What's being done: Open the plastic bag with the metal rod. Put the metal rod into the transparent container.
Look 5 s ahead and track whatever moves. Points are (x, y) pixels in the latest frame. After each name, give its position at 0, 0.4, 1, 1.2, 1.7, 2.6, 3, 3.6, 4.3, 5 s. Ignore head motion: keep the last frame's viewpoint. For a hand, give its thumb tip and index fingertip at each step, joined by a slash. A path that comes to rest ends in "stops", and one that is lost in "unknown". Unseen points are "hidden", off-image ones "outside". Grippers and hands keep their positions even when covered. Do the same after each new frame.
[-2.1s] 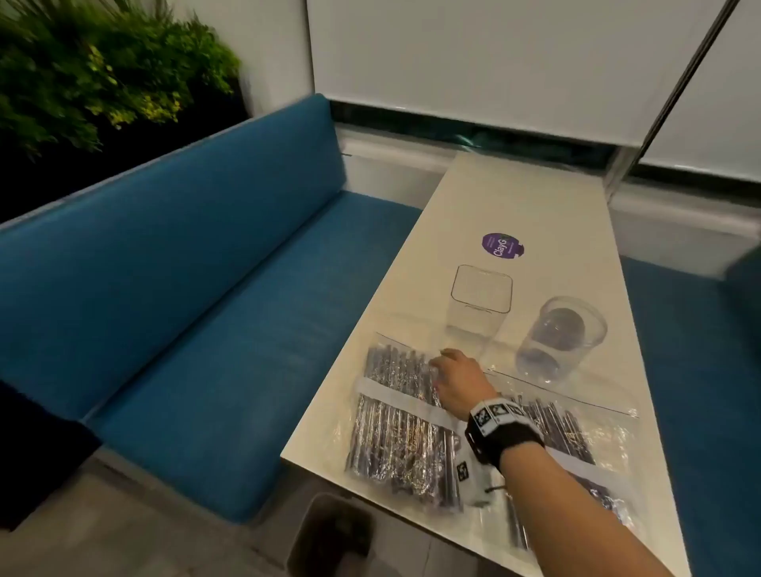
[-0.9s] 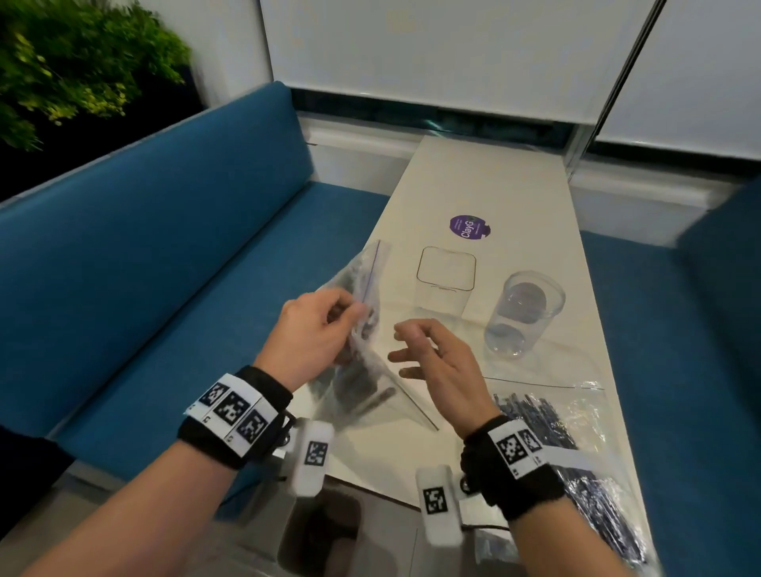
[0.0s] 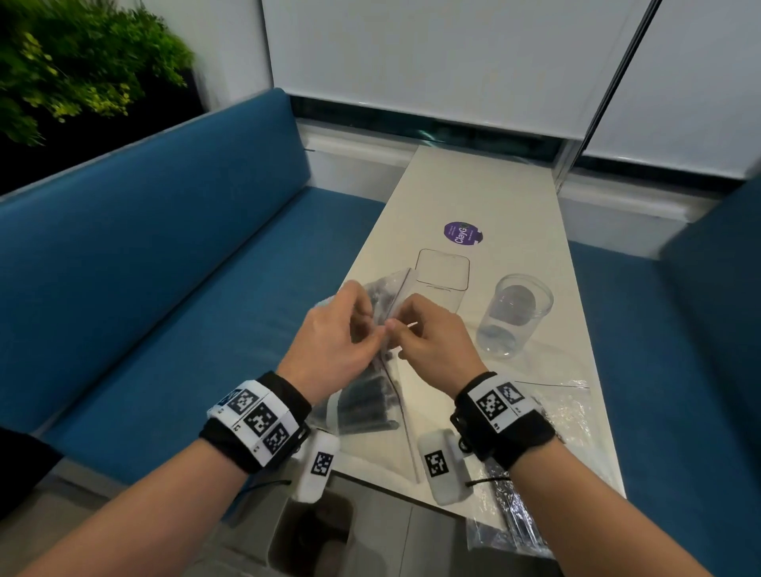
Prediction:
clear zip plastic bag: (371, 375) (362, 376) (353, 389) (352, 392) (364, 396) (352, 359) (372, 330) (362, 343) (361, 364) (360, 383)
bundle of wrapped metal rods: (363, 387) (354, 382) (344, 393) (343, 400) (354, 408) (349, 364) (377, 332) (367, 339) (360, 346) (359, 353)
left hand: (381, 326)/(369, 321) (366, 338)/(373, 353) (372, 343)/(384, 348) (375, 344)/(373, 349) (370, 337)/(372, 350) (336, 320)/(317, 304) (323, 331)/(334, 291) (320, 346)/(324, 286) (352, 387)/(328, 319) (361, 386)/(339, 335)
right hand: (388, 322)/(392, 329) (388, 322)/(385, 330) (386, 329)/(389, 339) (388, 327)/(388, 338) (372, 327)/(384, 348) (387, 340)/(405, 304) (430, 304)/(400, 287) (419, 346)/(403, 275) (356, 401)/(384, 319) (357, 404)/(365, 317)

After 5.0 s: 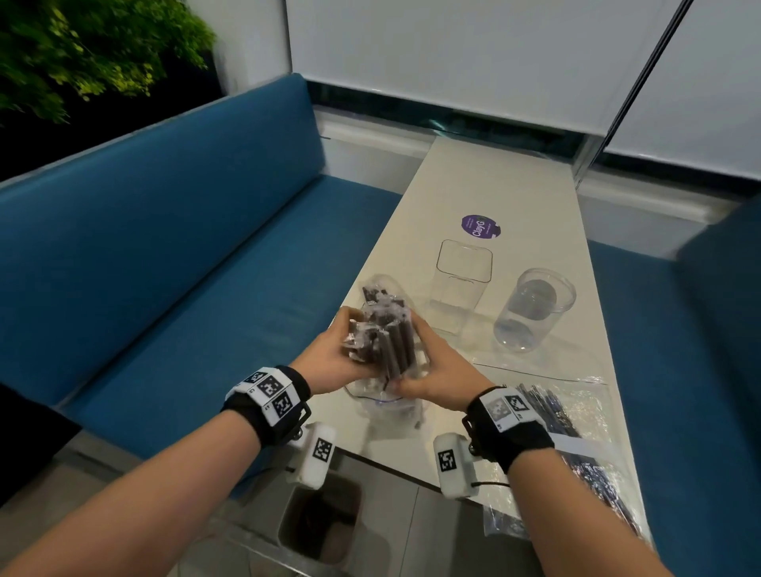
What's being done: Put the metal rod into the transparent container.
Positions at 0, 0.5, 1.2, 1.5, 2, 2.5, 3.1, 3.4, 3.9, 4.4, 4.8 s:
clear zip plastic bag: (385, 369) (392, 373) (392, 373) (395, 375) (391, 381) (398, 389) (392, 385) (390, 381) (389, 368) (397, 371) (395, 390)
bundle of wrapped metal rods: (385, 339) (401, 338) (391, 337) (399, 334) (392, 337) (402, 341) (392, 342) (394, 342) (394, 338) (397, 345) (398, 354)
left hand: (385, 372)/(364, 322) (392, 356)/(392, 320) (390, 334)/(358, 305) (379, 367)/(384, 329) (368, 397)/(387, 387) (367, 408)/(375, 405) (399, 353)/(395, 348) (396, 352)/(417, 295) (383, 413)/(357, 300) (400, 358)/(380, 302) (386, 390)/(384, 312)
right hand: (384, 388)/(392, 304) (383, 398)/(415, 319) (397, 372)/(413, 346) (400, 359)/(417, 334) (408, 352)/(414, 335) (419, 355)/(425, 336) (412, 381)/(410, 336) (414, 381)/(422, 343) (415, 384)/(422, 326) (421, 373)/(432, 311) (392, 396)/(418, 330)

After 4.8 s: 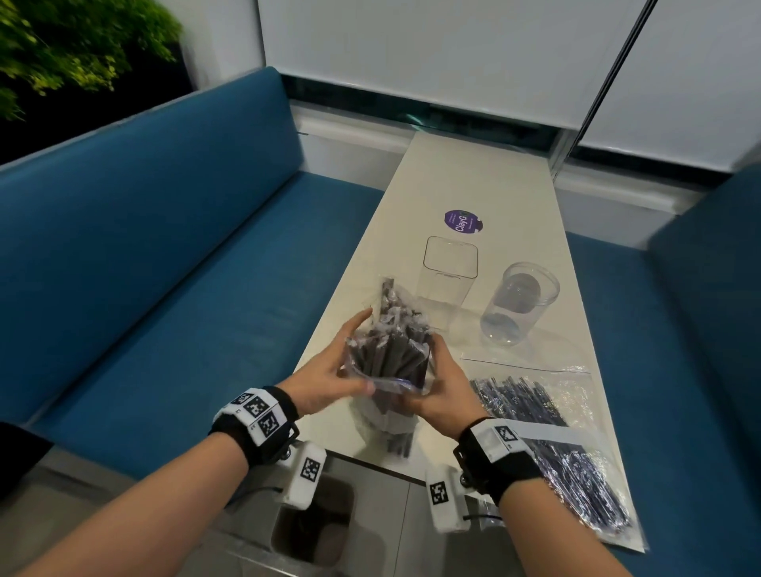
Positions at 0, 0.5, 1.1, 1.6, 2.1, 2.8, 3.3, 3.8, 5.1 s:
clear zip plastic bag: (388, 390) (384, 390) (391, 373) (420, 364) (443, 367) (542, 351) (574, 286) (599, 189) (498, 156)
bundle of wrapped metal rods: (390, 355) (393, 349) (393, 333) (400, 306) (447, 315) (510, 298) (529, 257) (573, 200) (479, 187)
left hand: (379, 391)/(374, 312) (384, 353)/(374, 288) (410, 383)/(397, 316) (415, 316)/(402, 290) (463, 322)/(452, 293) (482, 323)/(567, 321) (518, 251)/(573, 228) (525, 238)/(527, 171) (484, 229)/(477, 197)
right hand: (385, 397)/(408, 329) (379, 420)/(404, 331) (374, 401)/(419, 297) (393, 408)/(464, 319) (413, 402)/(471, 316) (509, 366)/(537, 293) (532, 293)/(562, 243) (578, 245)/(642, 161) (487, 164)/(518, 124)

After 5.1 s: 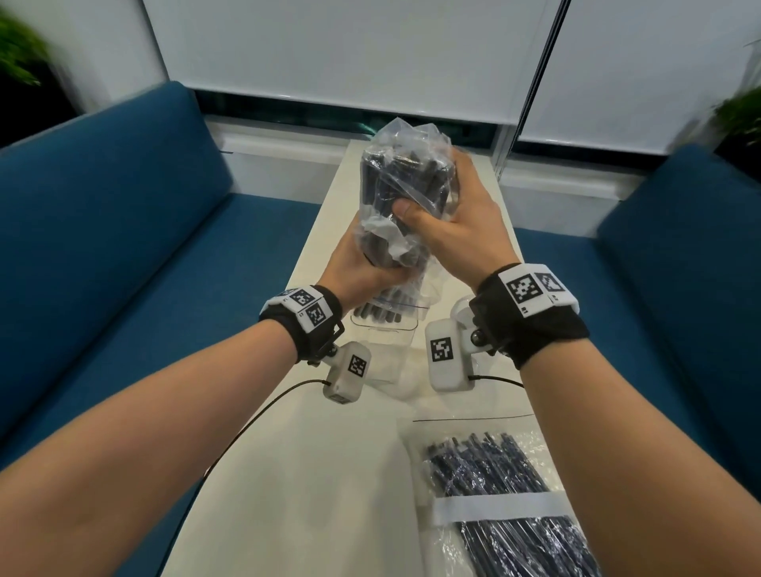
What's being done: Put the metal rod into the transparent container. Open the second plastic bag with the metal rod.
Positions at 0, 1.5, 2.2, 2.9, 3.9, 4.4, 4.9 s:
clear zip plastic bag: (407, 196) (393, 222) (362, 276) (333, 528) outside stops
bundle of wrapped metal rods: (398, 226) (390, 329) stops
clear zip plastic bag: (499, 506) (499, 506) (499, 506) (499, 506) outside (595, 544) outside
bundle of wrapped dark metal rods: (505, 512) (505, 512) (505, 512) (505, 512) outside (576, 519) (597, 566)
left hand: (414, 274)/(402, 233) (356, 204)/(357, 188) (284, 209)/(322, 215) (324, 470)/(317, 430) (553, 453)/(524, 483) (574, 501)/(565, 467) (619, 570)/(587, 550)
right hand: (398, 202)/(432, 146) (417, 213)/(421, 200) (403, 334)/(416, 313) (359, 514)/(357, 470) outside outside (622, 528)/(613, 520)

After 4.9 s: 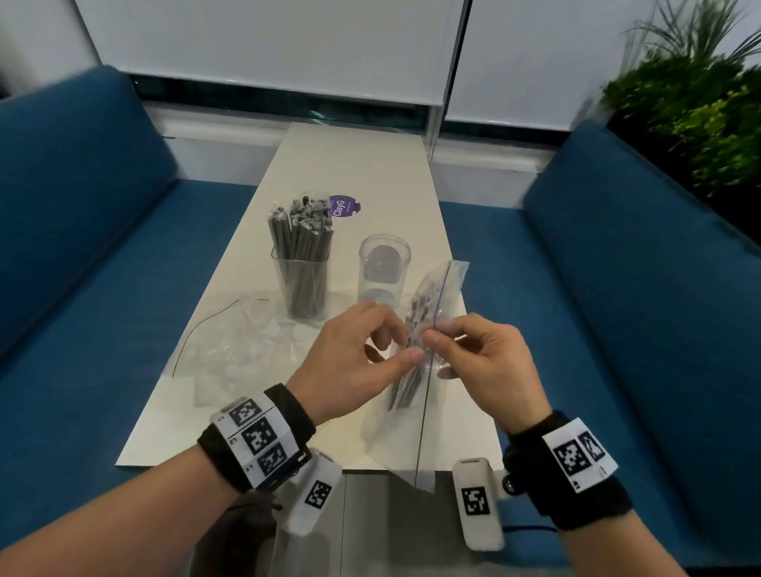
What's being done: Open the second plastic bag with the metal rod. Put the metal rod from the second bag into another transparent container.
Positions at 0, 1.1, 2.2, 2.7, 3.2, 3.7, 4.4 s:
clear zip plastic bag: (419, 369) (400, 379) (405, 349) (408, 337) (401, 359) (426, 371) (407, 373)
bundle of wrapped dark metal rods: (410, 357) (399, 367) (396, 350) (406, 337) (406, 362) (426, 371) (414, 365)
left hand: (419, 353)/(402, 346) (399, 330)/(407, 344) (370, 275)/(355, 272) (391, 260)/(385, 286) (378, 293)/(374, 276) (387, 316)/(403, 306) (397, 327)/(397, 288)
right hand: (428, 335)/(423, 331) (424, 316)/(424, 329) (466, 313)/(471, 309) (476, 319)/(459, 317) (448, 362)/(425, 287) (474, 357)/(434, 293) (430, 411)/(425, 316)

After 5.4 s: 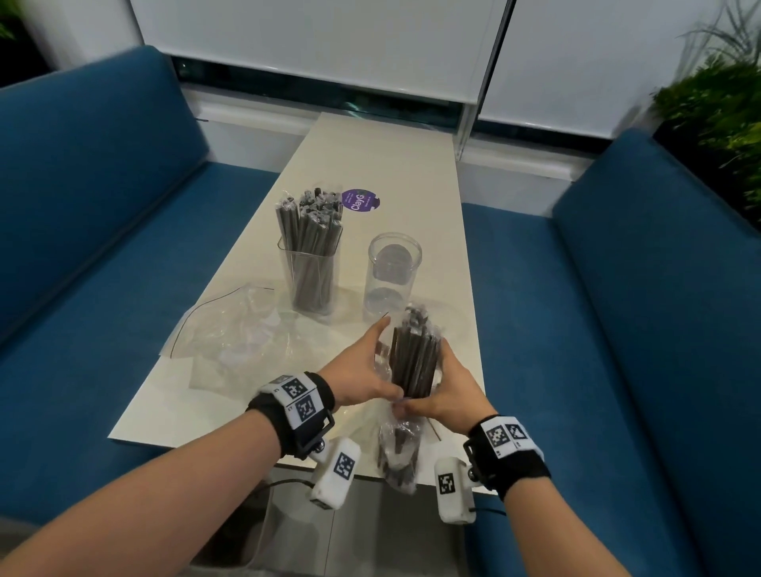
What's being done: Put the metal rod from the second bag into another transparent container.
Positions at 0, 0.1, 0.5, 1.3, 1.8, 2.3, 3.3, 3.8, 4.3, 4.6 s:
clear zip plastic bag: (407, 404) (410, 398) (413, 370) (413, 391) (419, 392) (431, 381) (453, 294) (492, 137) (449, 153) (434, 154)
bundle of wrapped dark metal rods: (411, 375) (415, 371) (424, 350) (432, 359) (430, 356) (412, 331) (425, 255) (483, 143) (442, 166) (431, 169)
left hand: (405, 394)/(392, 312) (405, 388)/(396, 309) (401, 382)/(413, 317) (403, 336)/(409, 323) (423, 413)/(420, 333) (420, 342)/(419, 323) (462, 294)/(480, 278) (466, 186)/(466, 182) (437, 189)/(435, 190) (437, 199)/(432, 191)
right hand: (396, 410)/(415, 339) (398, 403)/(418, 339) (378, 390)/(412, 323) (409, 367)/(414, 342) (401, 367)/(444, 329) (448, 418)/(475, 323) (447, 331)/(454, 302) (467, 145)/(516, 103) (440, 151)/(464, 131) (429, 159)/(452, 137)

